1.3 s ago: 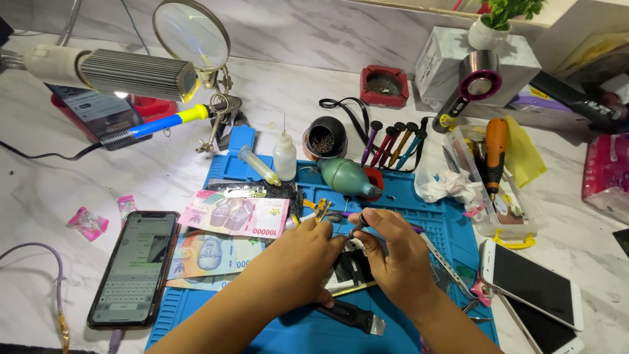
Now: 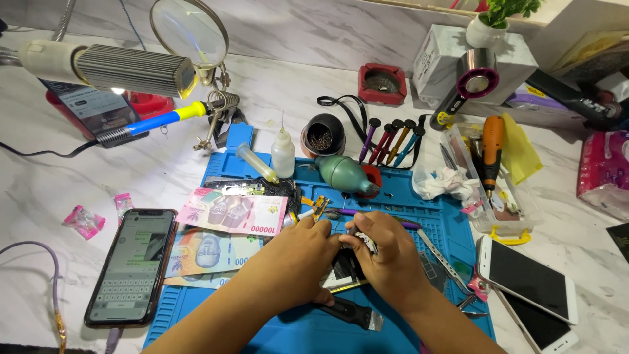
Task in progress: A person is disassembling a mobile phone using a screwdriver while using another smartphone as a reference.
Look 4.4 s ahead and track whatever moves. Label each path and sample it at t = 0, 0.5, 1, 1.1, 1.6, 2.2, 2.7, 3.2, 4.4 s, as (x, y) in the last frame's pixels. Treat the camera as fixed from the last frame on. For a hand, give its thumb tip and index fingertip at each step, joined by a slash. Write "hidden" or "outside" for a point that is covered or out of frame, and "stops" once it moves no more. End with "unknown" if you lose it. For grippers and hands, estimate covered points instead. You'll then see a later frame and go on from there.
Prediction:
gray precision screwdriver: (354, 229) (357, 218) (397, 204) (441, 192) (447, 197) (445, 207) (442, 206) (441, 206) (425, 225)
left hand: (329, 307)/(330, 249) (332, 304)/(336, 241) (353, 285)/(344, 240) (355, 277)/(353, 247) (396, 280)/(400, 276) (380, 278)/(388, 280) (381, 280)/(393, 278) (370, 265)/(377, 274) (364, 227)/(362, 229)
right hand: (345, 240)/(357, 221) (344, 238)/(365, 204) (382, 217)/(419, 183) (415, 205)/(473, 176) (420, 211)/(476, 184) (417, 217)/(474, 196) (415, 216)/(466, 196) (414, 218)/(465, 195) (401, 234)/(457, 216)

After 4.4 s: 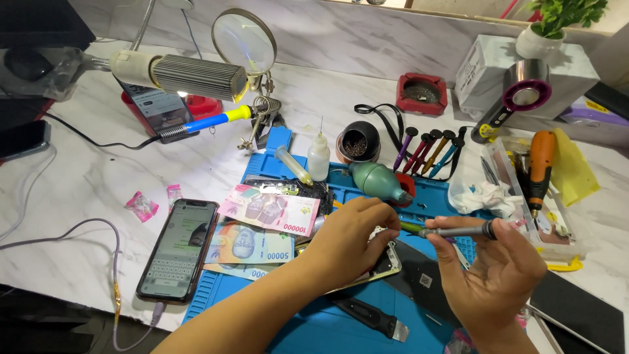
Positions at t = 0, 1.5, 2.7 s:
gray precision screwdriver: (458, 232) (457, 230) (420, 231)
right hand: (431, 240)/(493, 225) (427, 240)/(494, 221) (410, 246)/(407, 213)

